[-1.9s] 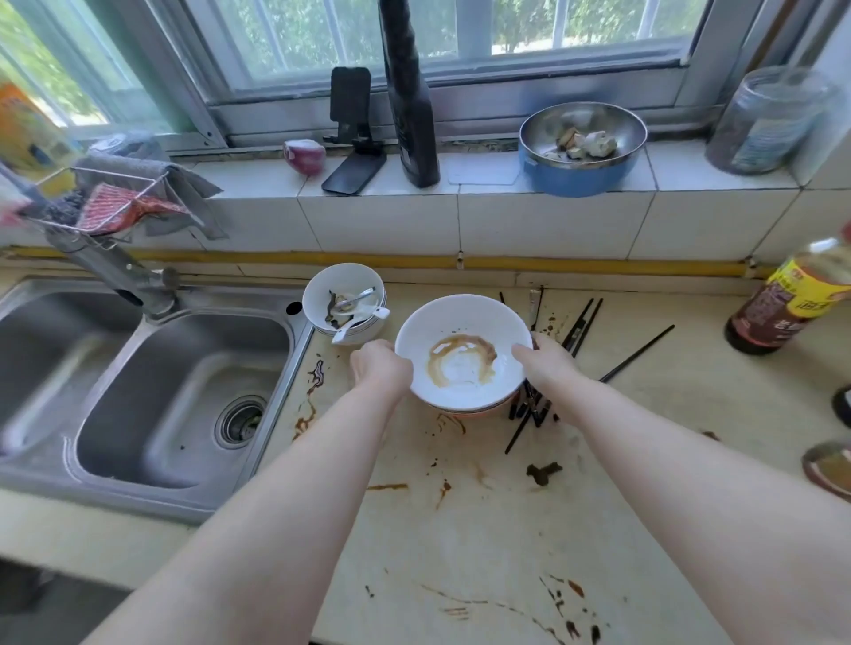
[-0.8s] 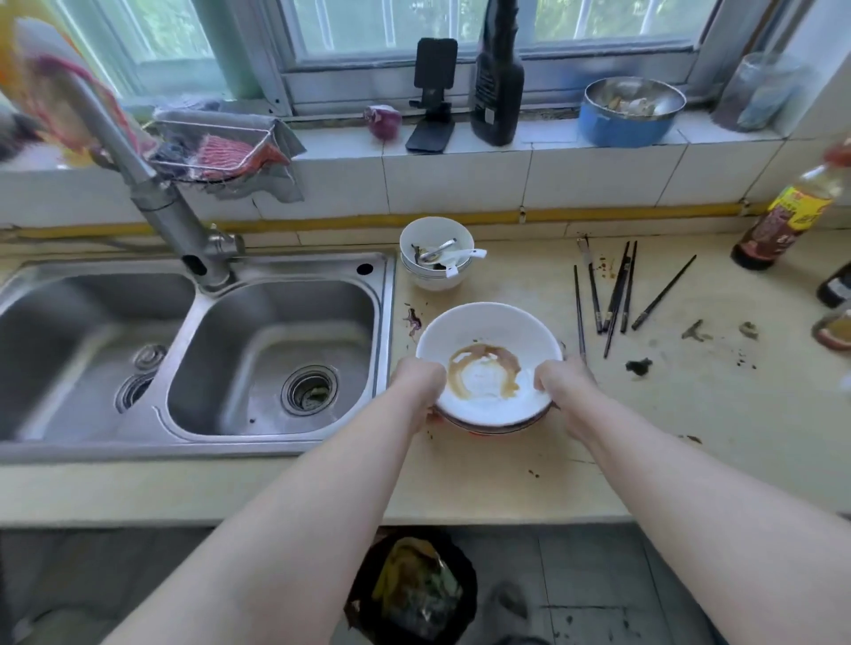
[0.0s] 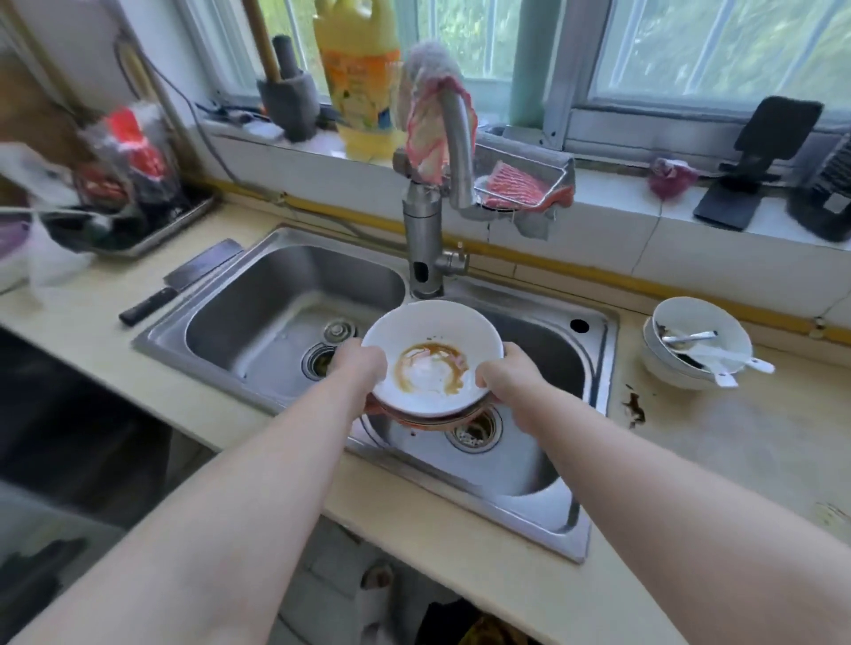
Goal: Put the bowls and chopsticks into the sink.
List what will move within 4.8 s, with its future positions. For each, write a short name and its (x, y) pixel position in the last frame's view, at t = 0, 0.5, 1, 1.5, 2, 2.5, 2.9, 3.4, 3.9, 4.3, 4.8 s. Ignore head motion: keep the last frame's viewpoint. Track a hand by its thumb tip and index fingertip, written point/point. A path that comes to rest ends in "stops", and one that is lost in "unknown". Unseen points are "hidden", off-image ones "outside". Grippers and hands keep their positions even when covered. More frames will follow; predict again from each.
stack of large white bowls: (432, 362) (320, 324) (323, 369) (319, 355) stops
stack of small white bowls with spoons: (694, 343) (694, 343) (694, 343) (694, 343) (694, 343) (694, 343) (694, 343) (694, 343) (694, 343) (691, 339) (744, 369)
left hand: (371, 371)/(380, 353) (273, 327)/(281, 321) (293, 367)/(285, 367) (296, 320)/(304, 320) (407, 295)/(418, 325) (642, 403)/(642, 428) (686, 416)/(684, 433) (710, 346)/(703, 363) (674, 331)/(631, 316) (668, 353)/(652, 347) (710, 376)/(701, 372)
right hand: (482, 376)/(481, 354) (352, 329)/(361, 320) (346, 370)/(370, 364) (344, 324)/(356, 317) (443, 347)/(437, 357) (678, 461)/(662, 447) (774, 498)/(756, 480) outside/(837, 455) (789, 417)/(777, 407) (817, 426)/(804, 415) outside

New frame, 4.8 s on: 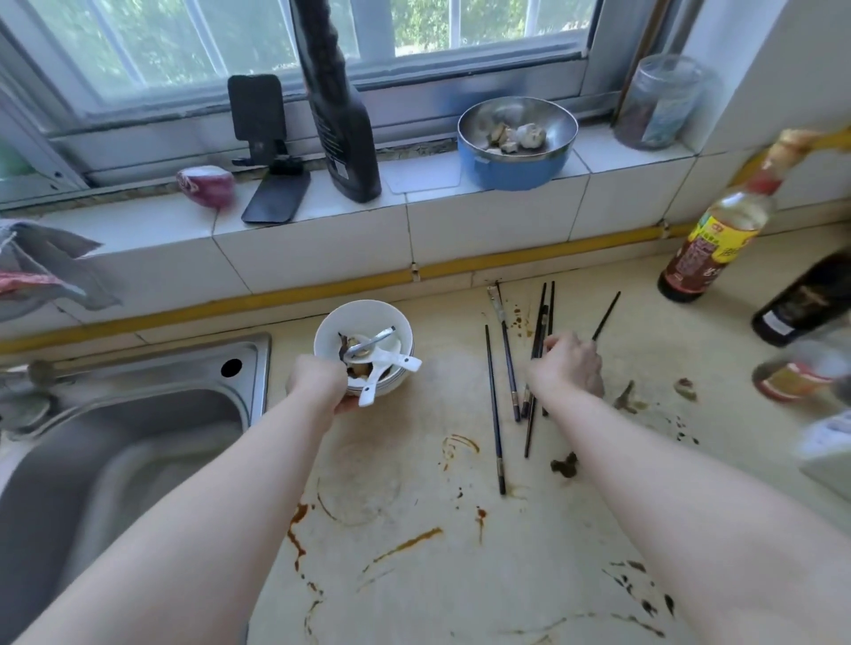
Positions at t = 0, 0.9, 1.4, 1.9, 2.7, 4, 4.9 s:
small pale scrap strip: (495, 301) (494, 299) (473, 289) (325, 498) outside hidden hidden
left hand: (333, 375)/(335, 368) (322, 309)/(294, 310) (310, 319)/(293, 320) (185, 474)/(200, 462) outside (252, 387)/(283, 375) (423, 315)/(442, 314)
right hand: (545, 360)/(555, 339) (498, 306)/(510, 315) (493, 302)/(491, 304) (352, 526)/(347, 521) outside (431, 422)/(429, 434) (544, 362)/(598, 354)

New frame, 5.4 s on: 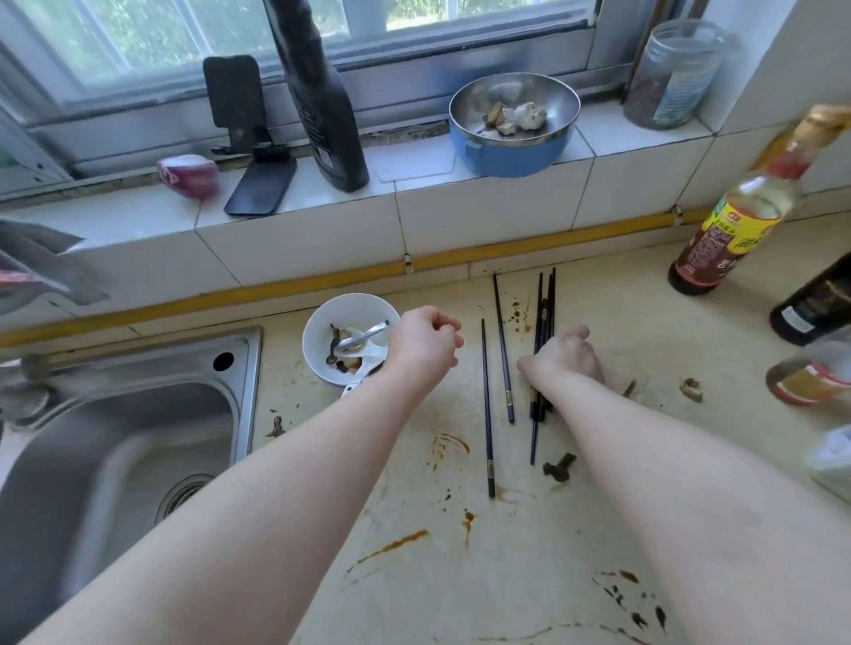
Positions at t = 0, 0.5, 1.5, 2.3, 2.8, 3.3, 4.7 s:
stack of small white bowls with spoons: (350, 340) (350, 340) (350, 340) (350, 340) (350, 340) (358, 344) (189, 450)
bunch of black chopsticks: (543, 356) (556, 356) (593, 374) (505, 352) (485, 356) (453, 361) (197, 508)
left hand: (439, 322)/(458, 322) (447, 353)/(468, 354) (511, 372)/(497, 358) (483, 399)/(476, 396) (353, 357)/(361, 359) (303, 361)/(285, 359) (97, 507)/(127, 494)
right hand: (528, 360)/(571, 343) (560, 361)/(576, 350) (574, 348)/(577, 348) (488, 330)/(483, 344) (460, 353)/(471, 360) (429, 332)/(425, 343) (180, 465)/(186, 493)

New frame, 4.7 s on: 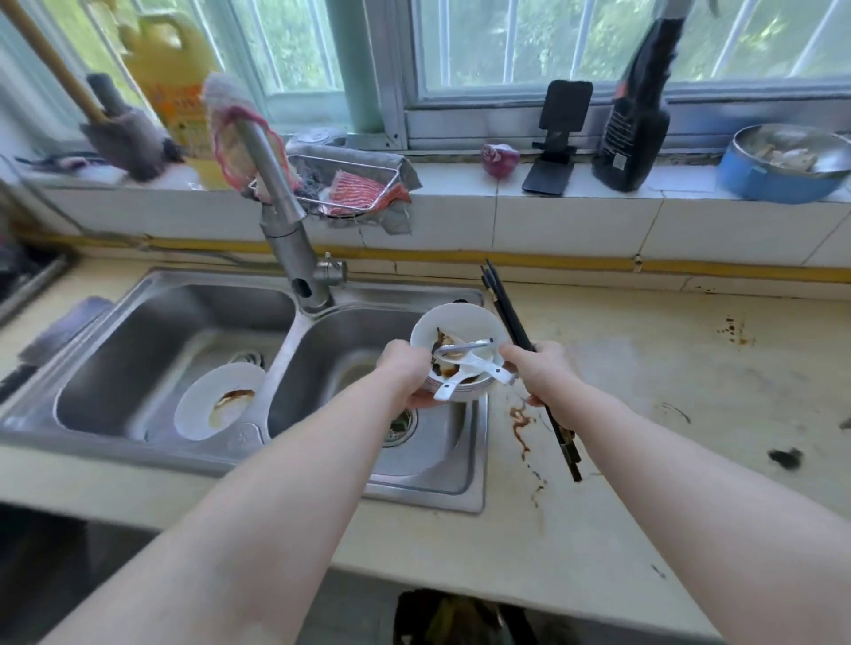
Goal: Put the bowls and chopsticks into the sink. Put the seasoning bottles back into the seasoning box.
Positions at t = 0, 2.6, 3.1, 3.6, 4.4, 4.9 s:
stack of small white bowls with spoons: (460, 351) hidden (216, 386) (216, 386) (216, 386) hidden
bunch of black chopsticks: (531, 368) (269, 378) (258, 383) (217, 374) hidden hidden
right hand: (503, 343)/(505, 363) (257, 373)/(271, 372) (259, 374)/(273, 374) (248, 337)/(239, 334) (743, 504)/(724, 493) outside

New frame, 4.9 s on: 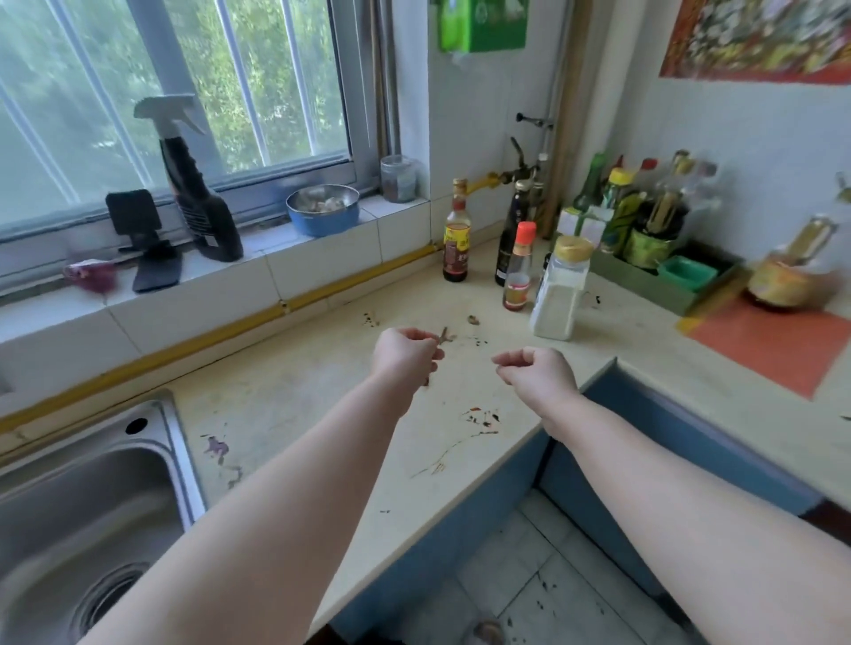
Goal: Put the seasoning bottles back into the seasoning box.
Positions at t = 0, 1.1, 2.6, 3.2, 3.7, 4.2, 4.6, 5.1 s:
gold-lidded jar of white seasoning: (561, 290) (563, 288) (655, 217) (620, 226) (676, 191) (744, 209) (723, 227) (724, 237)
small clear bottle with red cap: (520, 267) (520, 267) (520, 267) (522, 272) (611, 217) (700, 204) (701, 213) (695, 234)
left hand: (430, 339)/(441, 340) (523, 222)/(520, 215) (539, 189)/(511, 174) (527, 239)/(522, 234) (628, 184)/(620, 173) (720, 177)/(712, 152) (723, 186)/(718, 166) (716, 206)/(714, 188)
right hand: (502, 364)/(492, 359) (574, 280)/(586, 246) (650, 198)/(667, 189) (616, 210)/(631, 200) (673, 166)/(692, 162) (740, 196)/(772, 181) (715, 217)/(727, 213) (726, 229)/(749, 219)

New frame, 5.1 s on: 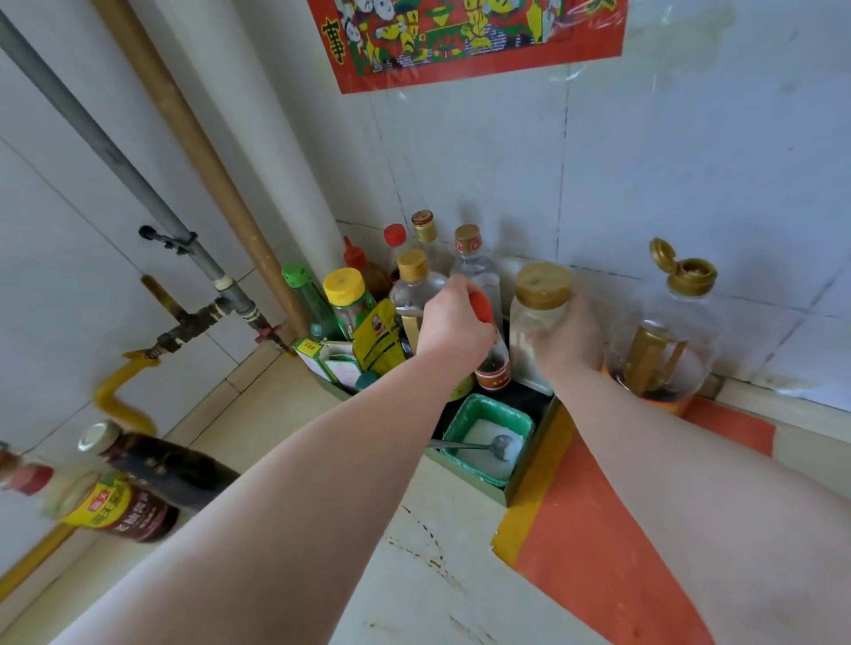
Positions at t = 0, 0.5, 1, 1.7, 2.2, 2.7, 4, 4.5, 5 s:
small black-capped spice shaker: (251, 539) (251, 539) (251, 539) (251, 539) (254, 532) (295, 457) (523, 400) stops
left hand: (486, 326)/(476, 287) (477, 327)/(482, 280) (377, 390)/(414, 382) (110, 535)/(146, 509) (138, 565)/(160, 553) (207, 505)/(230, 499) (274, 491)/(297, 488) (200, 549)/(217, 544) (54, 576)/(65, 552)
right hand: (528, 332)/(561, 297) (548, 379)/(540, 357) (474, 390)/(450, 385) (298, 477)/(278, 475) (248, 537)/(255, 480) (280, 458)/(304, 423) (411, 411)/(392, 390) (351, 461)/(326, 450) (142, 500)/(163, 448)

